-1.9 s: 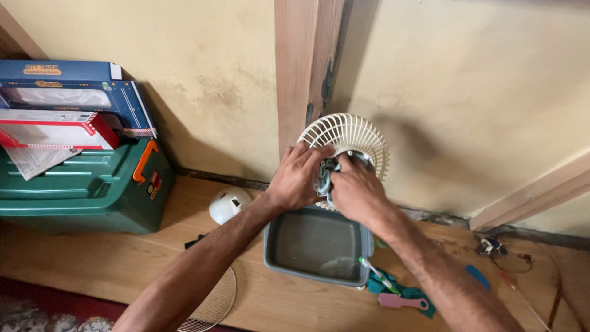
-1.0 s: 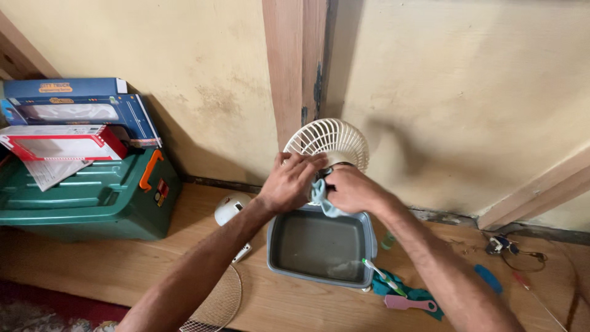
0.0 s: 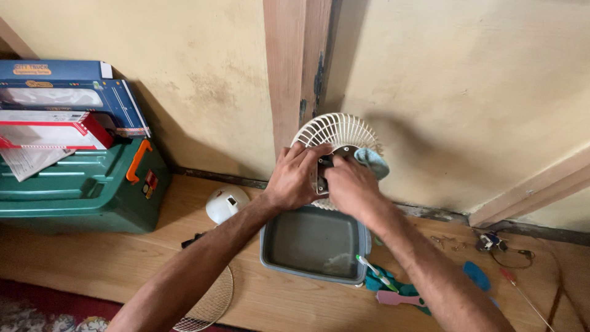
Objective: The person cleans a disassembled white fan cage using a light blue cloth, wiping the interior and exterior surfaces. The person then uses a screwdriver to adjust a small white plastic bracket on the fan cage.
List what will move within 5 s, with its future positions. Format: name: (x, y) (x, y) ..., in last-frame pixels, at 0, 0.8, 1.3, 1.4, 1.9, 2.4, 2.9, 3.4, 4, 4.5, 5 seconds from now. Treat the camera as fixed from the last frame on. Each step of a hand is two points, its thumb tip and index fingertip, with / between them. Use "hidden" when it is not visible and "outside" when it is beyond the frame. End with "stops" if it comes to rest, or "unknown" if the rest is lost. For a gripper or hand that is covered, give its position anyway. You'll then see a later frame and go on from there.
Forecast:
white plastic fan cage with motor housing: (335, 153) (332, 148) (333, 144) (332, 141) (340, 138) (335, 139) (330, 144) (333, 148) (351, 141) (366, 134) (350, 154)
light blue cloth: (369, 162) (371, 159) (342, 165) (353, 159) (340, 159) (354, 194) (355, 197) (361, 188) (439, 175) (363, 160) (365, 218)
left hand: (328, 194)/(329, 148) (325, 187)/(330, 144) (331, 186)/(325, 140) (331, 179)/(324, 136) (337, 178)/(333, 138) (340, 184)/(341, 142) (343, 191)/(344, 145) (331, 189)/(327, 143) (339, 182)/(322, 137) (353, 181)/(344, 140) (356, 196)/(352, 158)
right hand: (334, 187)/(330, 183) (340, 182)/(335, 167) (349, 162)/(354, 154) (367, 149)/(373, 144) (349, 166)/(351, 139) (355, 169)/(351, 154) (354, 179)/(358, 176) (358, 177)/(355, 173) (438, 141)/(444, 130) (360, 166)/(362, 152) (363, 185)/(362, 181)

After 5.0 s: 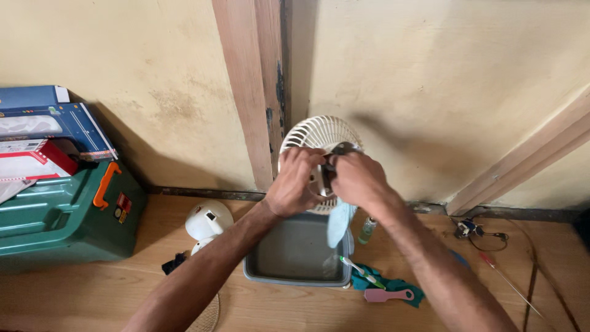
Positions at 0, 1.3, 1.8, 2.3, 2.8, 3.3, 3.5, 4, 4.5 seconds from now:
white plastic fan cage with motor housing: (322, 152) (332, 142) (440, 138) (574, 155) outside outside outside outside outside
light blue cloth: (340, 214) (345, 216) (513, 210) outside outside outside outside outside outside
left hand: (330, 194)/(323, 156) (335, 181)/(340, 155) (427, 194)/(422, 168) (551, 233)/(554, 212) outside outside outside outside outside
right hand: (336, 182)/(335, 178) (343, 177)/(342, 162) (513, 167)/(500, 157) outside outside outside outside outside outside

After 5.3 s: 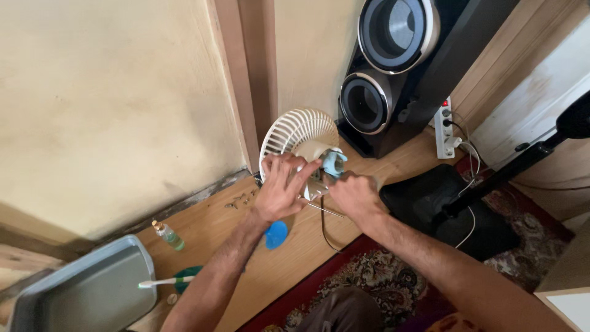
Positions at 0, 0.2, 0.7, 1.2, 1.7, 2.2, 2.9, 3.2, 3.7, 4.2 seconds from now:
white plastic fan cage with motor housing: (301, 149) (300, 158) (287, 158) (273, 170) (280, 165) (274, 189) (268, 201) (273, 216) (270, 215) (265, 200)
light blue cloth: (334, 164) (330, 212) (313, 166) (304, 176) (300, 193) (325, 195) (285, 199) (303, 230) (299, 228) (300, 206)
left hand: (306, 192)/(315, 162) (317, 202)/(313, 162) (301, 188)/(254, 155) (289, 209)/(244, 174) (248, 187)/(258, 182) (225, 188)/(236, 195) (245, 191)/(250, 193) (252, 199)/(259, 200) (248, 195)/(255, 197) (262, 193)/(260, 194)
right hand: (342, 188)/(335, 172) (331, 198)/(323, 192) (321, 189)/(309, 168) (318, 191)/(304, 176) (294, 208)/(292, 192) (325, 174)/(320, 151) (288, 207)/(273, 196) (302, 206)/(291, 200) (291, 212)/(284, 211) (292, 214)/(282, 208)

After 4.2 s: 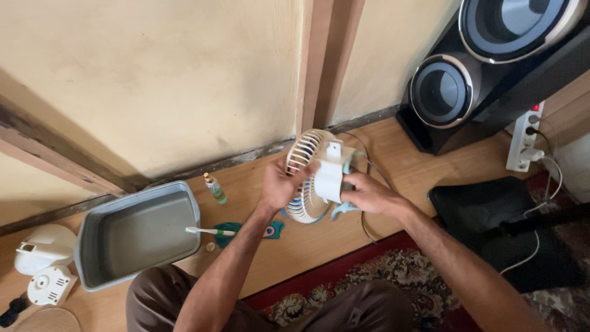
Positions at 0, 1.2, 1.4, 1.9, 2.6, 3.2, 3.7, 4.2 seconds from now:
white plastic fan cage with motor housing: (315, 175) (316, 149) (312, 151) (335, 153) (340, 163) (316, 158) (328, 185) (323, 179)
light blue cloth: (348, 189) (360, 150) (386, 158) (386, 150) (371, 155) (402, 141) (376, 166) (402, 137)
left hand: (314, 168)/(311, 169) (314, 160)/(306, 149) (303, 155)/(298, 146) (343, 159)/(332, 156) (346, 160)/(337, 162) (293, 152)/(296, 154) (310, 176)/(313, 175) (275, 178)/(286, 172)
right hand: (338, 195)/(329, 188) (341, 169)/(356, 162) (408, 132)/(407, 118) (352, 157)/(378, 125) (363, 145)/(370, 132) (435, 119)/(421, 112) (358, 147)/(355, 163) (438, 131)/(423, 109)

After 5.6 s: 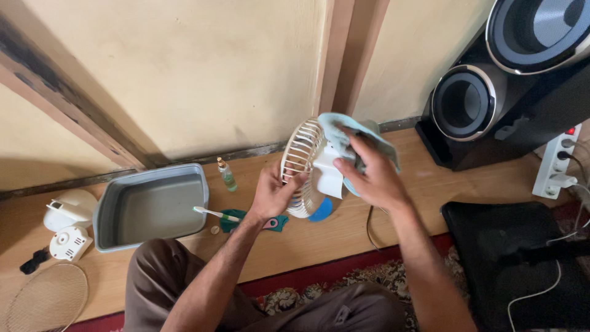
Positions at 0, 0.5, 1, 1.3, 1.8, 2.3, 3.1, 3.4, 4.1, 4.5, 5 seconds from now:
white plastic fan cage with motor housing: (313, 166) (300, 147) (285, 136) (285, 136) (292, 139) (293, 146) (299, 168) (306, 174) (302, 166) (289, 168) (317, 202)
light blue cloth: (355, 143) (348, 160) (336, 172) (346, 172) (354, 169) (354, 171) (339, 147) (344, 148) (343, 154) (321, 146) (310, 147)
left hand: (303, 177)/(302, 169) (305, 186)/(296, 162) (300, 181)/(287, 152) (292, 187)/(283, 164) (307, 193)/(290, 191) (305, 192)/(296, 165) (275, 172)/(280, 166) (278, 165)/(286, 162) (323, 201)/(282, 141) (313, 195)/(262, 141) (321, 232)/(300, 161)
right hand: (342, 157)/(342, 133) (331, 157)/(342, 144) (334, 162)/(330, 154) (354, 157)/(343, 148) (338, 155)/(340, 156) (374, 131)/(363, 136) (339, 150)/(336, 142) (342, 150)/(352, 158) (343, 143)/(351, 162) (317, 171)/(314, 142) (323, 147)/(310, 135)

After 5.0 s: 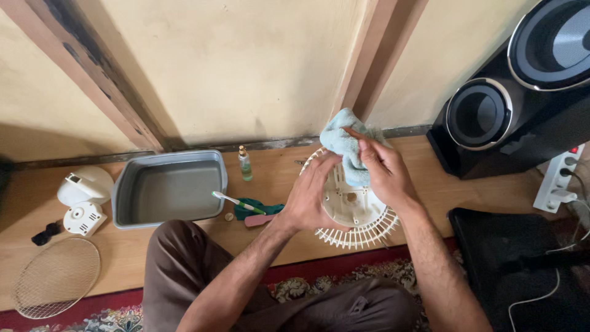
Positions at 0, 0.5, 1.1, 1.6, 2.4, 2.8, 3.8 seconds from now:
white plastic fan cage with motor housing: (350, 197) (318, 169) (318, 170) (309, 174) (281, 158) (274, 153) (280, 195)
light blue cloth: (348, 143) (373, 167) (375, 163) (360, 161) (303, 180) (296, 177) (296, 159)
left hand: (351, 227)/(338, 156) (329, 198)/(305, 133) (338, 201)/(334, 137) (327, 203)/(330, 147) (291, 184)/(291, 148) (288, 175)/(275, 142) (288, 223)/(269, 149)
right hand: (363, 144)/(348, 132) (380, 162)/(379, 150) (347, 180)/(345, 173) (341, 179)/(341, 173) (305, 172)/(304, 162) (283, 188)/(283, 174) (298, 168)/(296, 155)

